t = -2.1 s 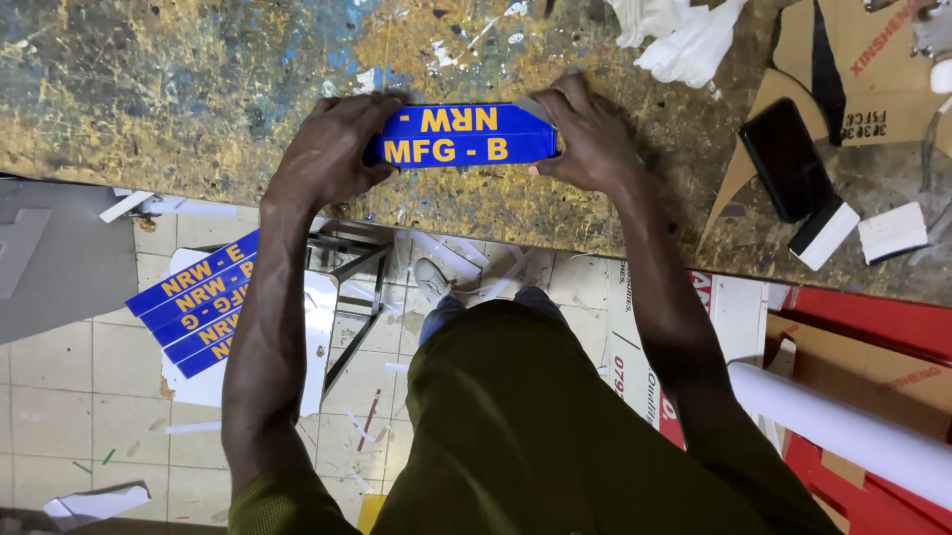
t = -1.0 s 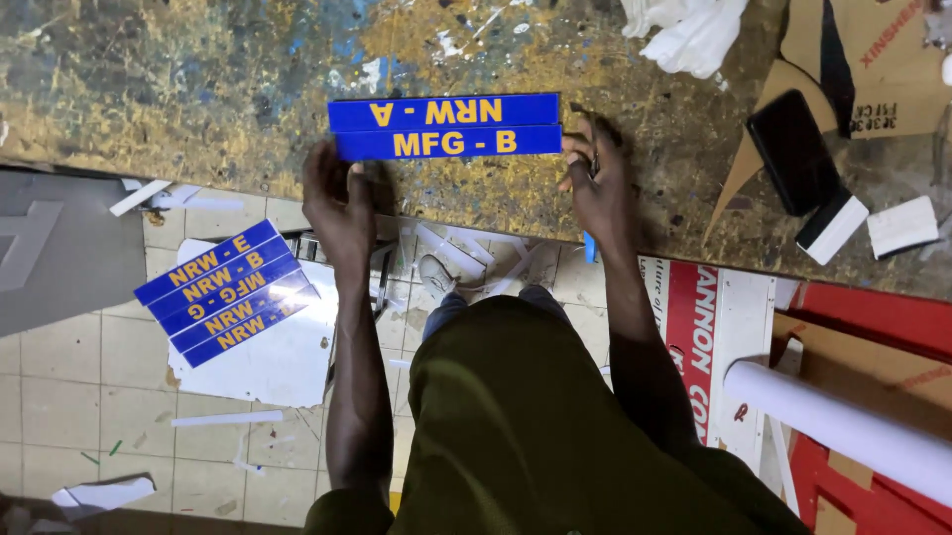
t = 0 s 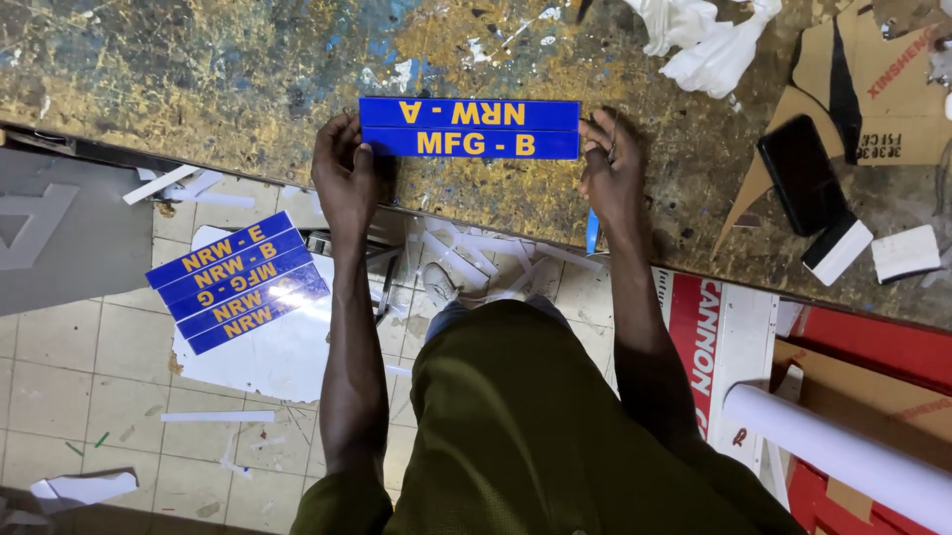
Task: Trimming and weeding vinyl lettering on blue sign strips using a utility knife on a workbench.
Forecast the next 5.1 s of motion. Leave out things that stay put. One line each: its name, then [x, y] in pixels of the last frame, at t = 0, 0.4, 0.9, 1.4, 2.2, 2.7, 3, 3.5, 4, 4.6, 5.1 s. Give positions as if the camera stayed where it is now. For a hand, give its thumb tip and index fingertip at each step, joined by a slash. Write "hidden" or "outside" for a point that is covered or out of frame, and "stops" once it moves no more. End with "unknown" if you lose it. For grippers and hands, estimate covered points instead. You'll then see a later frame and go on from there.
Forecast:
blue NRW - D sign strip: [256, 320] [256, 320] [256, 320] [256, 320] [200, 349] [223, 348] [223, 354] [230, 370] [306, 349] [423, 349] [405, 380]
blue utility knife: [592, 227] [596, 234] [584, 240] [477, 261] [360, 276] [369, 298] [375, 312] [386, 337] [425, 312] [473, 266] [444, 295]
left hand: [366, 147]/[348, 116] [364, 157]/[343, 123] [365, 156]/[344, 122] [316, 240]/[303, 230] [282, 326]/[268, 314] [321, 327]/[299, 312] [311, 335]/[287, 332] [257, 362]/[264, 354] [322, 311]/[341, 307] [411, 296]/[432, 304] [405, 301]/[417, 287]
right hand: [597, 146]/[602, 108] [604, 162]/[605, 129] [594, 167]/[595, 135] [426, 235]/[422, 222] [311, 255]/[314, 245] [318, 320]/[307, 306] [321, 322]/[308, 303] [341, 341]/[342, 326] [400, 291]/[391, 260] [463, 239]/[446, 215] [444, 259]/[433, 261]

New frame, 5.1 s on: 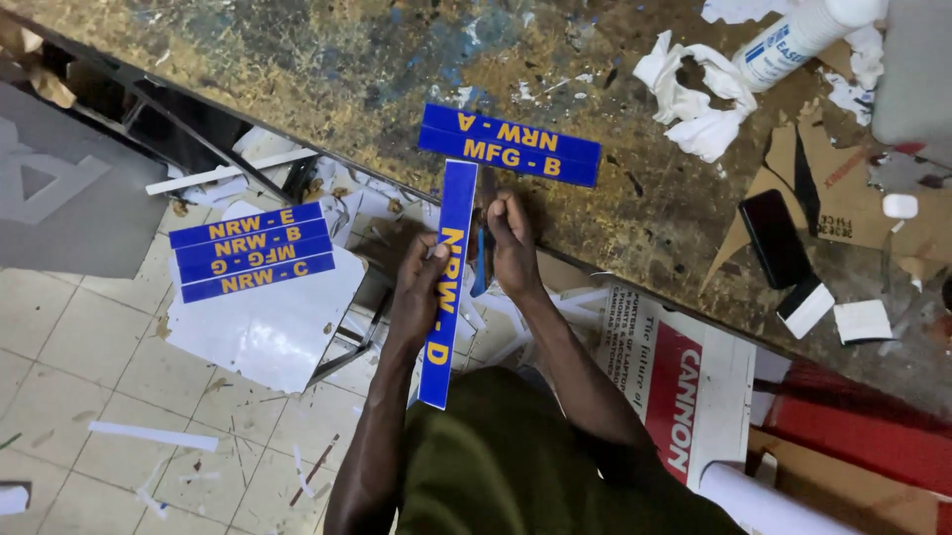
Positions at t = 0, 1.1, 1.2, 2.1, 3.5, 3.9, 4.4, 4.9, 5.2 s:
blue NRW - D sign strip: [448, 284] [575, 265] [566, 256] [542, 214] [577, 218] [573, 219] [564, 205] [554, 196] [563, 189]
blue utility knife: [482, 242] [592, 220] [576, 224] [554, 278] [584, 191] [580, 228] [566, 268] [556, 275] [574, 265]
left hand: [443, 247]/[452, 244] [544, 211]/[550, 217] [537, 201]/[542, 209] [507, 157]/[514, 176] [541, 164]/[550, 175] [534, 167]/[545, 180] [525, 156]/[535, 172] [515, 150]/[527, 166] [513, 155]/[539, 163]
right hand: [491, 205]/[478, 212] [596, 151]/[577, 184] [573, 165]/[557, 199] [547, 228]/[528, 262] [592, 144]/[570, 178] [583, 169]/[566, 204] [561, 209]/[538, 234] [558, 228]/[542, 262] [574, 213]/[555, 244]

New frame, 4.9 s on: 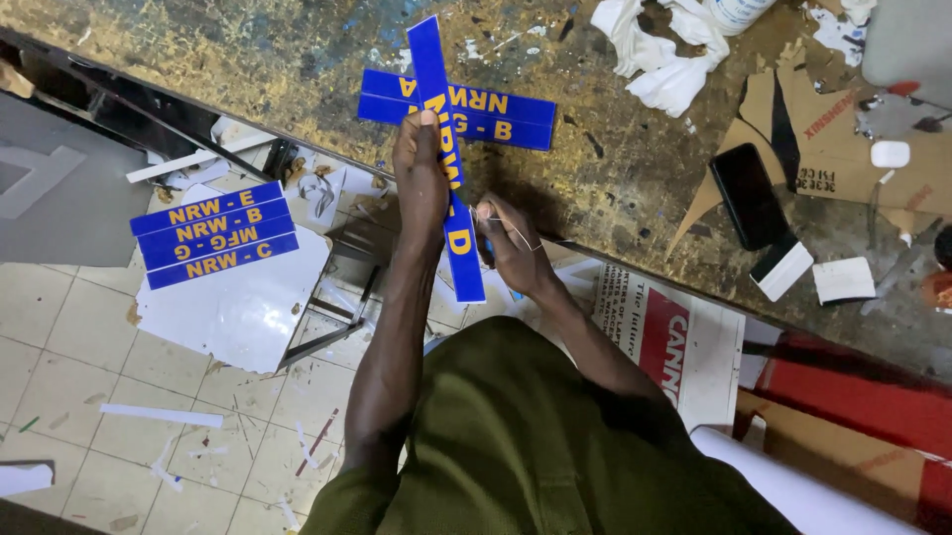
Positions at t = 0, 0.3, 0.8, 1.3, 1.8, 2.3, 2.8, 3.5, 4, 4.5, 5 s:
blue NRW - D sign strip: [446, 160] [443, 152] [420, 163] [431, 162] [450, 164] [440, 168] [410, 154] [355, 166] [366, 163] [369, 170] [428, 215]
blue utility knife: [485, 245] [503, 234] [494, 240] [470, 221] [479, 217] [474, 233] [472, 266] [504, 227] [478, 258] [477, 272] [481, 184]
left hand: [428, 113]/[444, 130] [419, 119]/[451, 126] [410, 147]/[415, 182] [405, 127]/[454, 130] [435, 112]/[465, 97] [416, 123]/[435, 109] [382, 114]/[405, 103] [309, 129]/[342, 127] [321, 138]/[360, 138] [348, 132]/[366, 149] [421, 150]/[427, 141]
right hand: [482, 195]/[472, 232] [497, 179]/[483, 213] [489, 195]/[476, 219] [463, 205]/[467, 226] [470, 190]/[473, 219] [465, 215]/[461, 239] [459, 249]/[476, 277] [493, 227]/[499, 199] [436, 255]/[432, 236] [449, 241]/[444, 215] [496, 142]/[492, 156]

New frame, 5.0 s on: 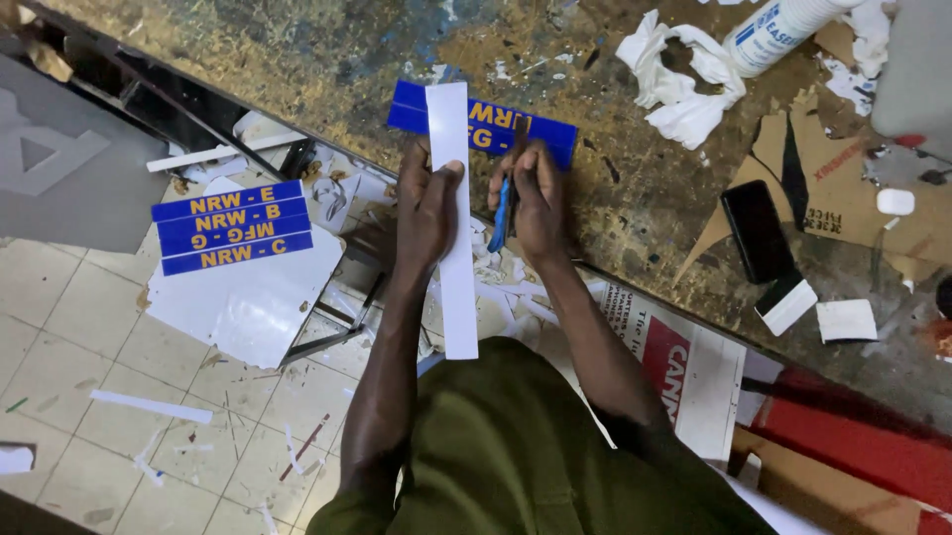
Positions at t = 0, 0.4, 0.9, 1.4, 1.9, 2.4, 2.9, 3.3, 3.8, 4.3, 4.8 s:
blue NRW - D sign strip: [454, 221] [481, 238] [470, 233] [438, 195] [392, 178] [375, 181] [333, 201] [306, 226] [338, 236] [347, 230] [315, 207]
blue utility knife: [504, 196] [512, 133] [490, 172] [471, 244] [477, 297] [460, 250] [461, 244] [455, 234] [397, 225] [460, 232] [465, 281]
left hand: [453, 159]/[460, 151] [476, 159]/[489, 159] [468, 148]/[481, 127] [423, 124]/[410, 108] [347, 124]/[348, 142] [331, 137]/[332, 123] [284, 163]/[284, 142] [252, 188]/[255, 169] [297, 193]/[314, 185] [286, 193]/[293, 173] [290, 189]/[306, 180]
right hand: [523, 158]/[517, 171] [524, 117]/[506, 144] [500, 137]/[487, 172] [468, 203]/[463, 244] [471, 281]/[481, 302] [424, 266]/[430, 219] [436, 246]/[433, 224] [420, 235]/[425, 223] [368, 221]/[368, 232] [453, 234]/[453, 198] [423, 259]/[418, 258]

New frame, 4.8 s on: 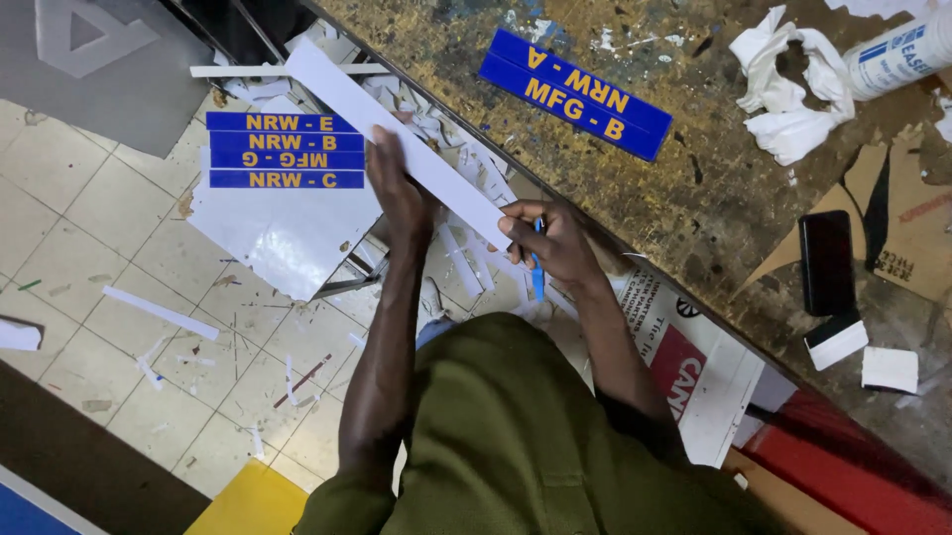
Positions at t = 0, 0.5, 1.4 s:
blue NRW - D sign strip: [402, 146] [372, 146] [392, 145]
blue utility knife: [537, 253] [536, 224] [543, 236]
left hand: [384, 121]/[391, 116] [476, 182]/[471, 166] [513, 191]/[495, 180]
right hand: [500, 222]/[491, 219] [555, 175]/[529, 185] [561, 189]/[558, 215]

